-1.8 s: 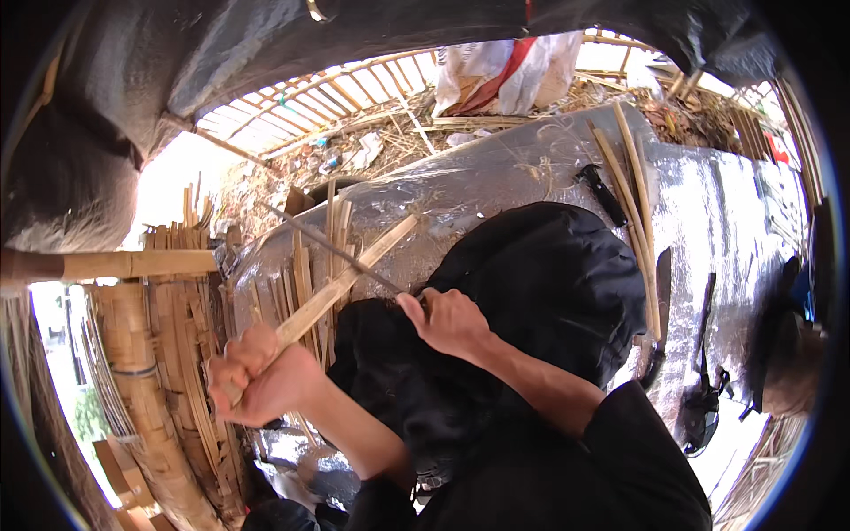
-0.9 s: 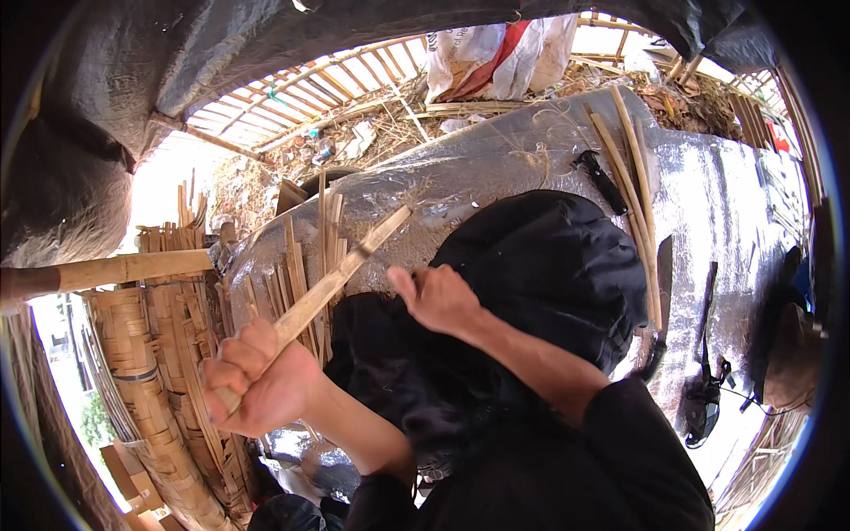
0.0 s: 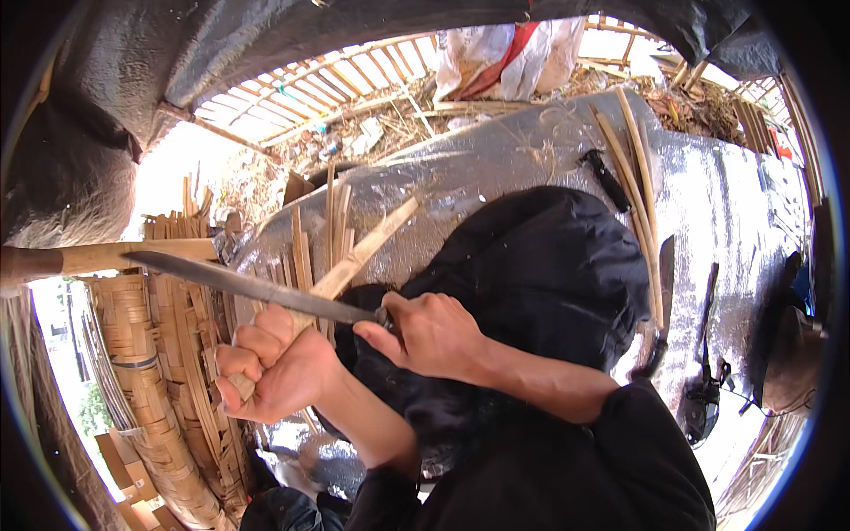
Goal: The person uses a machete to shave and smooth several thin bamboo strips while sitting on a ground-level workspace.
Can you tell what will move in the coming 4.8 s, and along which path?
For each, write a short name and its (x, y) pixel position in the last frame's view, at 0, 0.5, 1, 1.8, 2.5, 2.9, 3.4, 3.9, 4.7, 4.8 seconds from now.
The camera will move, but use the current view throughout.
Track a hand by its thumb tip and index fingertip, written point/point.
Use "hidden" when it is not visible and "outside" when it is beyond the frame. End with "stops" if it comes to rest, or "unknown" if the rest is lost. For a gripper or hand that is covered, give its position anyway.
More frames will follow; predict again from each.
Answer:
thin bamboo strip: (337, 279) (339, 273) (336, 268) (353, 256) (338, 267) (332, 261) (324, 256) stops
long-bladed machete: (279, 295) (367, 232) (325, 249) (374, 221) (378, 248) (393, 225) (333, 233) (341, 260) (360, 244) (354, 239)
left hand: (208, 380)/(250, 372) (211, 375)/(254, 367) (198, 364)/(244, 357) (212, 383)/(256, 366) (197, 373)/(237, 369) (181, 349)/(220, 352) (196, 359)/(235, 360) (230, 379)/(270, 376) (227, 382)/(263, 379) (223, 373)/(259, 373)
right hand: (372, 313)/(408, 312) (408, 284)/(433, 300) (386, 297)/(418, 303) (405, 259)/(432, 282) (428, 265)/(458, 279) (438, 255)/(463, 273) (385, 269)/(415, 290) (393, 273)/(425, 292) (411, 257)/(439, 277) (405, 258)/(435, 280)

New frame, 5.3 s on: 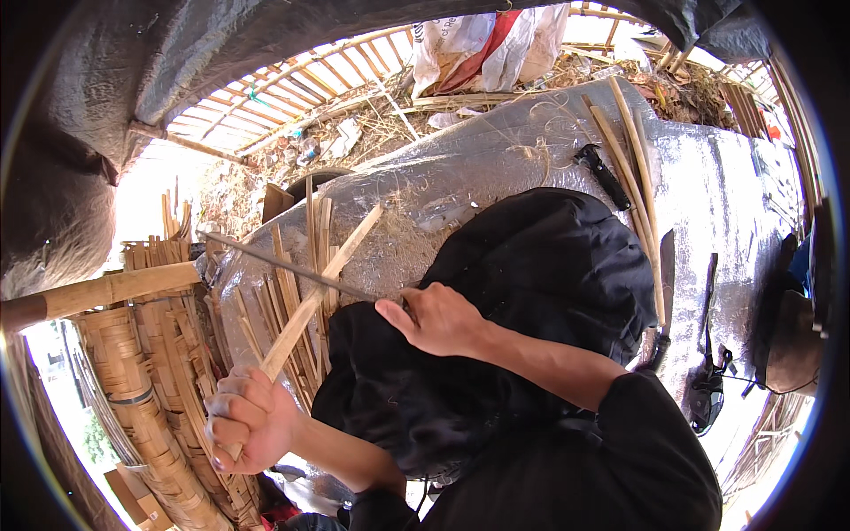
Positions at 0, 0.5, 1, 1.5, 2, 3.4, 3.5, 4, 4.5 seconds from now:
thin bamboo strip: (315, 297) (317, 296) (305, 298) (295, 323) (283, 321) (268, 325) (277, 332) (291, 324) (295, 315)
long-bladed machete: (316, 277) (318, 288) (405, 222) (393, 235) (416, 199) (373, 254) (323, 288) (287, 317) (264, 321)
left hand: (214, 445)/(249, 434) (228, 447)/(264, 430) (209, 430)/(243, 418) (190, 475)/(219, 463) (194, 465)/(228, 449) (171, 442)/(206, 433) (187, 453)/(229, 438) (214, 453)/(251, 445) (205, 443)/(238, 444)
right hand: (389, 298)/(421, 310) (398, 310)/(430, 320) (432, 246)/(461, 266) (434, 253)/(460, 275) (441, 228)/(459, 259) (419, 293)/(421, 285) (380, 322)/(395, 318) (363, 327)/(392, 335) (331, 336)/(369, 336)

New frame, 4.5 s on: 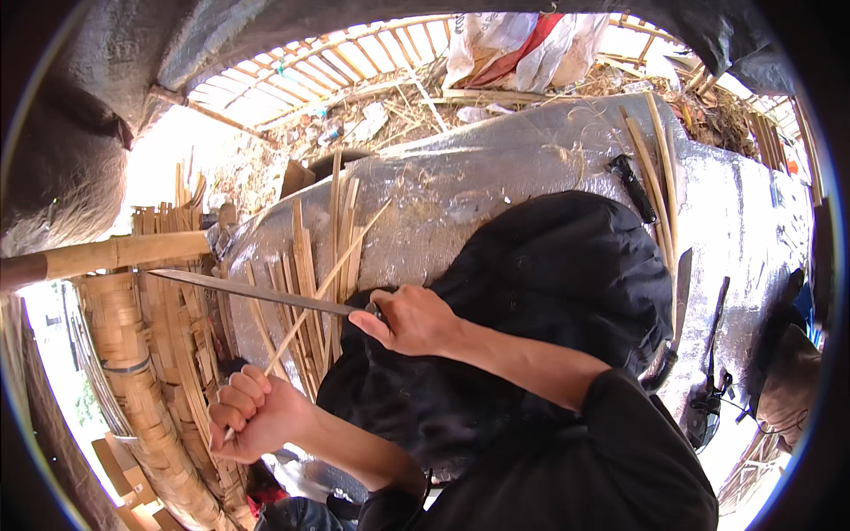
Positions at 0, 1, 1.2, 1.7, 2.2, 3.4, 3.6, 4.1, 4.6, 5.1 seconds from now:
thin bamboo strip: (319, 293) (326, 292) (321, 287) (309, 288) (309, 295) (310, 298) (310, 294) (304, 299) (351, 343) (317, 315)
long-bladed machete: (282, 297) (351, 257) (370, 233) (374, 239) (421, 218) (397, 232) (407, 235) (413, 210) (436, 166) (383, 230)
left hand: (209, 425)/(244, 427) (222, 434)/(257, 428) (217, 432)/(252, 426) (197, 408)/(229, 412) (202, 410)/(236, 412) (211, 420)/(241, 420) (203, 412)/(235, 415) (211, 426)/(242, 423) (270, 513)/(298, 492) (225, 422)/(267, 416)
right hand: (354, 319)/(390, 323) (392, 282)/(420, 297) (405, 252)/(431, 275) (423, 270)/(448, 293) (443, 256)/(462, 277) (424, 261)/(450, 278) (434, 262)/(457, 280) (451, 245)/(478, 282) (405, 226)/(412, 237) (418, 274)/(431, 312)

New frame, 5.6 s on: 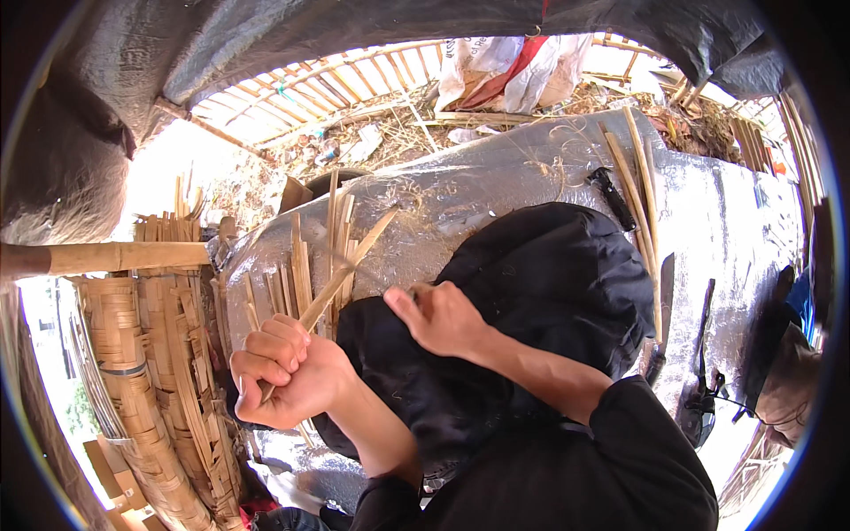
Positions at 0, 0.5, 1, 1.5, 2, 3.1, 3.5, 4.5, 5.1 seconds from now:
thin bamboo strip: (336, 283) (330, 268) (318, 273) (316, 277) (316, 308) (341, 276) (333, 278) (333, 291) (336, 276)
long-bladed machete: (347, 264) (362, 243) (385, 224) (407, 242) (347, 267) (395, 240) (419, 218) (342, 281) (386, 248)
left hand: (230, 376)/(273, 377) (194, 362)/(233, 374) (191, 366)/(220, 379) (188, 362)/(217, 373) (222, 438)/(255, 398) (257, 410)/(287, 392) (234, 401)/(260, 389) (253, 409)/(279, 394) (246, 402)/(274, 389)
right hand: (390, 299)/(419, 313) (398, 274)/(417, 296) (405, 249)/(430, 275) (432, 261)/(456, 283) (401, 299)/(425, 313) (427, 267)/(456, 288) (449, 240)/(479, 263) (395, 303)/(427, 323) (435, 270)/(464, 292)

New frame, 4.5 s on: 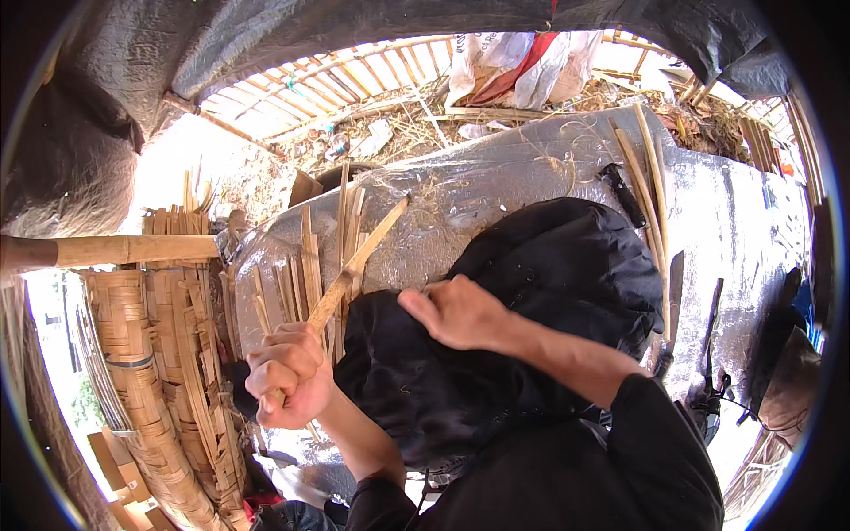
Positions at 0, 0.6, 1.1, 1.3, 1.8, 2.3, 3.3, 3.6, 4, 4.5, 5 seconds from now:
thin bamboo strip: (343, 283) (346, 268) (347, 269) (356, 267) (358, 267) (355, 263) (356, 268) (350, 273) (297, 291) (357, 286) (450, 172)
long-bladed machete: (352, 275) (395, 243) (406, 223) (341, 267) (386, 222) (399, 235) (396, 230) (406, 209) (425, 207) (431, 227) (431, 227)
left hand: (261, 401)/(288, 386) (255, 393)/(283, 382) (249, 396)/(280, 386) (268, 408)/(300, 387) (273, 403)/(301, 387) (263, 399)/(287, 384) (265, 403)/(289, 389) (257, 399)/(279, 388) (183, 465)/(208, 452) (194, 451)/(218, 448) (227, 362)/(230, 349)
right hand: (404, 296)/(437, 318) (444, 265)/(473, 287) (450, 247)/(486, 269) (411, 279)/(451, 293) (431, 241)/(473, 259) (444, 248)/(479, 267) (432, 243)/(467, 264) (448, 226)/(481, 246) (457, 232)/(483, 249) (445, 232)/(431, 237) (467, 127)/(443, 158)

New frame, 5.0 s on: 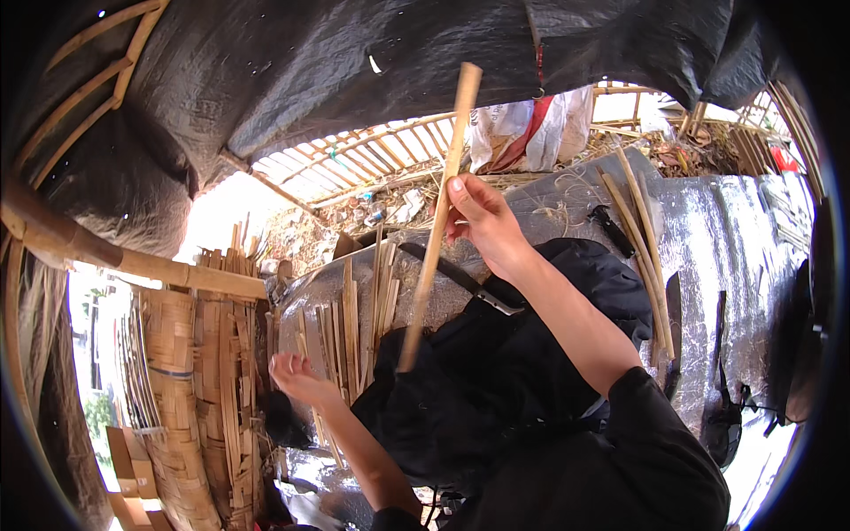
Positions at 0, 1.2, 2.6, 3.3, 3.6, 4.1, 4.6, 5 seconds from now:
thin bamboo strip: (442, 212) (367, 289) (372, 303) (378, 301) (375, 306) (373, 311) (369, 315) (365, 312)
long-bladed machete: (458, 276) (458, 276) (463, 272) (409, 299) (410, 292) (417, 299) (453, 273) (440, 273)
left hand: (273, 362)/(276, 355) (251, 296)/(284, 288) (277, 398)/(316, 362) (278, 400)/(320, 366) (274, 400)/(318, 371) (260, 405)/(298, 384) (257, 403)/(294, 382) (255, 395)/(293, 373)
right hand: (450, 183)/(438, 204) (378, 294)/(378, 290) (464, 292)/(474, 303) (439, 316)/(457, 333) (440, 305)/(459, 328) (443, 312)/(461, 332) (475, 292)/(495, 318) (464, 302)/(481, 321)

